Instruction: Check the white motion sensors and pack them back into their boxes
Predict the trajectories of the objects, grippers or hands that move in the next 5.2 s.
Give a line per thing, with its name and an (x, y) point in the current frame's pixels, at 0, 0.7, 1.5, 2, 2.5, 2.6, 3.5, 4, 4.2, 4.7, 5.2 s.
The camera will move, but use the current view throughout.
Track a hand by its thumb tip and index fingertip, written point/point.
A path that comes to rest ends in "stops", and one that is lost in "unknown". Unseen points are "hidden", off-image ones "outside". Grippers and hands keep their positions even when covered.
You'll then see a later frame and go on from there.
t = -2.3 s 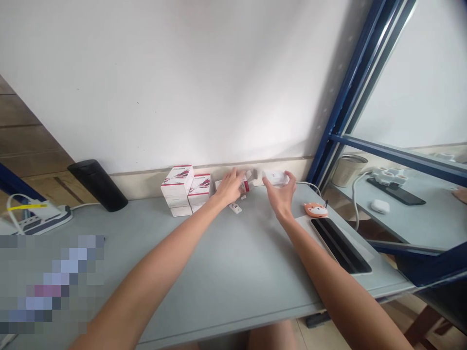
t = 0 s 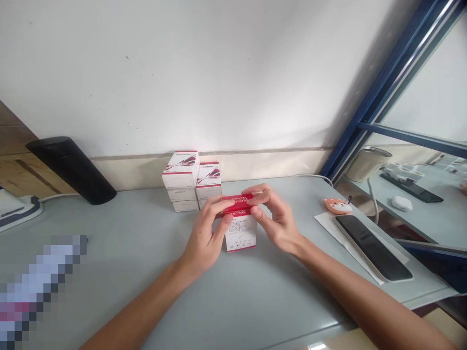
red and white sensor box: (240, 225) (231, 217) (266, 242) (252, 233) (230, 227) (229, 225) (244, 223) (235, 215) (237, 214) (231, 216) (232, 220)
white plastic mounting bracket: (249, 201) (249, 201) hidden hidden (234, 216) (238, 218) (241, 213) (242, 215) (236, 207) (236, 209) (244, 217)
small white swivel peg: (263, 193) (263, 193) (263, 193) hidden hidden hidden (262, 194) (253, 240) (253, 240) (271, 263) (249, 200)
left hand: (228, 218)/(235, 204) (219, 211)/(214, 193) (251, 262)/(268, 249) (247, 242)/(239, 236) (242, 235)/(229, 218) (242, 234)/(229, 218) (231, 222)/(238, 215) (236, 225)/(242, 217) (232, 216)/(235, 210) (230, 216)/(231, 211) (236, 225)/(240, 219)
right hand: (253, 209)/(251, 211) (263, 189)/(257, 185) (248, 197)/(243, 207) (253, 203)/(249, 203) (250, 219)/(240, 227) (251, 218)/(242, 225) (264, 192)/(259, 192) (251, 210)/(248, 211) (261, 197)/(257, 192) (272, 273)/(266, 271) (247, 202)/(254, 209)

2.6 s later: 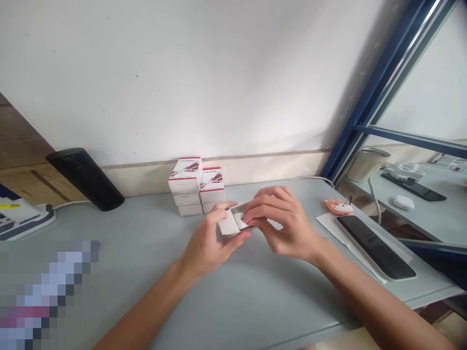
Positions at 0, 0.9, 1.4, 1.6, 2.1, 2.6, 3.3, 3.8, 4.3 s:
red and white sensor box: (232, 224) (240, 221) (236, 217) (237, 215) (235, 217) (237, 219) (223, 218) (232, 220) (234, 212)
white plastic mounting bracket: (240, 220) (244, 215) (244, 216) (239, 209) (238, 211) (245, 218) (223, 211) (229, 214) (233, 213)
small white swivel peg: hidden (263, 197) (255, 240) (255, 240) (274, 262) (250, 202) hidden hidden hidden
left hand: (245, 235)/(232, 219) (234, 224)/(240, 216) (238, 226)/(244, 218) (235, 218)/(237, 212) (233, 218)/(234, 213) (239, 226)/(243, 220) (228, 213)/(209, 192) (228, 217)/(230, 204) (233, 216)/(237, 208)
right hand: (252, 219)/(244, 226) (266, 194)/(260, 195) (252, 211)/(249, 212) (261, 199)/(257, 194) (275, 272)/(269, 271) (248, 204)/(255, 210) (244, 214)/(238, 207) (243, 206)/(247, 188) (247, 210)/(252, 183)

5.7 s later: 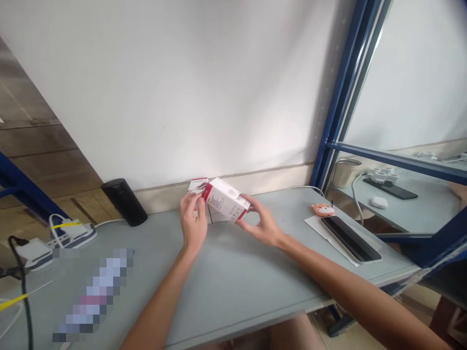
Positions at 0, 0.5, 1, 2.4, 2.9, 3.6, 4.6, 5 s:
red and white sensor box: (225, 200) (216, 187) (229, 189) (286, 175) stops
red and white sensor box: (197, 187) (197, 187) (197, 187) (278, 175) (278, 173) (225, 204) (237, 212) (234, 205)
stack of red and white boxes: (210, 214) (210, 214) (210, 214) (280, 195) (276, 194) stops
white plastic mounting bracket: hidden hidden hidden hidden hidden hidden (238, 228) (232, 220)
left hand: (201, 198)/(202, 194) (198, 202)/(195, 198) (207, 205)/(205, 197) (278, 193)/(259, 180) (227, 219)/(230, 218) (233, 216)/(221, 204) (239, 230)/(236, 230) (235, 226)/(228, 220)
right hand: (237, 222)/(240, 196) (227, 200)/(207, 193) (247, 198)/(247, 190) (300, 179)/(291, 176) (264, 190)/(266, 175) (236, 222)/(240, 200) (243, 209)/(242, 197) (246, 210)/(240, 202)

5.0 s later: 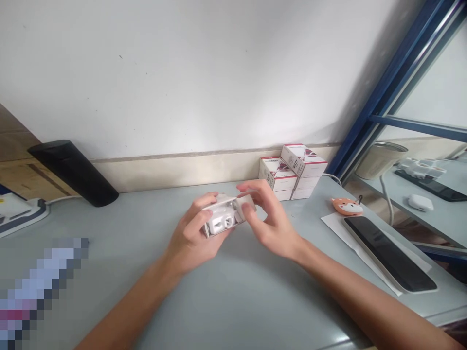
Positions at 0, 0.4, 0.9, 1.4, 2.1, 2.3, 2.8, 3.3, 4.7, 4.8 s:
red and white sensor box: (224, 217) (223, 216) (216, 208) (220, 205) (219, 205) (221, 203) (222, 205) (223, 208) (218, 202) (220, 202)
white plastic mounting bracket: (222, 223) (224, 217) (281, 172) (281, 170) (276, 167) stops
small white swivel peg: hidden hidden (227, 208) (231, 205) (235, 199) (261, 173) (285, 166) stops
white motion sensor with antenna: hidden hidden (215, 205) (220, 202) (224, 201) (222, 200) (223, 201) (228, 205) (241, 187) (244, 185)
left hand: (228, 224)/(217, 220) (219, 217)/(220, 222) (218, 216)/(203, 221) (218, 219)/(216, 209) (219, 216)/(220, 205) (219, 215)/(218, 205) (219, 216)/(220, 206) (218, 220)/(225, 212) (203, 206)/(212, 182) (204, 208)/(210, 183)
right hand: (247, 206)/(238, 193) (230, 225)/(229, 215) (279, 169)/(280, 172) (280, 172)/(281, 163) (251, 202)/(235, 211) (272, 176)/(262, 175) (294, 169)/(286, 165) (242, 202)/(237, 202) (259, 184)/(259, 188) (261, 181)/(262, 187)

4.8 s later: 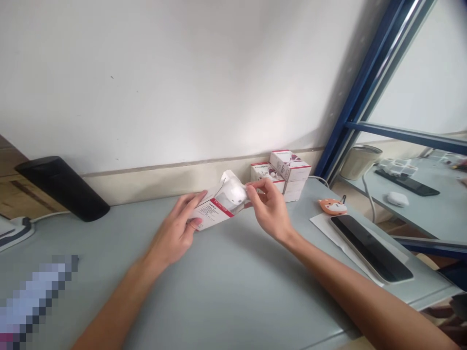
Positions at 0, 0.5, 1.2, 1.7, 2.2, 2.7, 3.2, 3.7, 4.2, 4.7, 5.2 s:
red and white sensor box: (212, 211) (194, 212) (187, 207) stops
white motion sensor with antenna: (233, 193) (246, 192) (223, 215) (234, 235) (208, 219) (218, 226) (223, 225) (231, 242) (233, 244) (231, 243) (220, 233)
clear plastic bag: (236, 193) (242, 195) (227, 210) (239, 212) (239, 193) stops
left hand: (196, 217)/(201, 193) (181, 213)/(188, 201) (219, 218)/(225, 208) (226, 223)/(240, 225) (201, 210)/(211, 202) (209, 221)/(214, 206) (214, 218)/(232, 216) (225, 230)/(240, 224) (221, 236)/(241, 228) (221, 234)/(238, 224) (211, 226)/(227, 218)
right hand: (248, 189)/(250, 194) (264, 175)/(267, 184) (237, 196)/(238, 196) (248, 185)/(249, 193) (235, 219)/(230, 207) (230, 201)/(233, 220) (241, 194)/(235, 205) (311, 146)/(303, 153) (313, 145)/(306, 151) (307, 148)/(312, 153) (242, 195)/(248, 203)

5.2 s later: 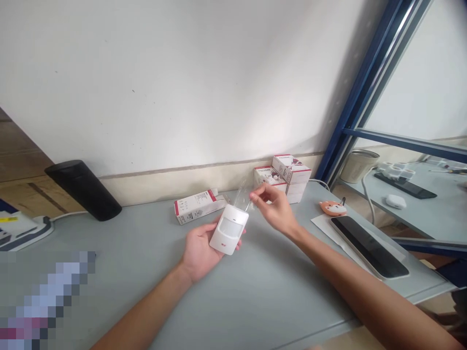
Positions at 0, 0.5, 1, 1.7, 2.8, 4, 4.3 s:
white motion sensor with antenna: (228, 229) (206, 210) (215, 219) (221, 223) (227, 224) (232, 215) (230, 218)
clear plastic bag: (244, 192) (243, 196) (264, 182) (249, 189) (243, 190) (228, 209) (227, 212)
left hand: (220, 223)/(234, 216) (197, 207)/(209, 200) (206, 210)/(220, 205) (212, 215)/(225, 200) (221, 215)/(224, 206) (234, 231)/(233, 219) (237, 230)/(233, 219)
right hand: (249, 194)/(254, 201) (253, 208)/(248, 211) (287, 171)/(287, 176) (269, 182)/(272, 185) (234, 212)/(227, 216) (230, 236)/(227, 221) (229, 248)/(226, 232)

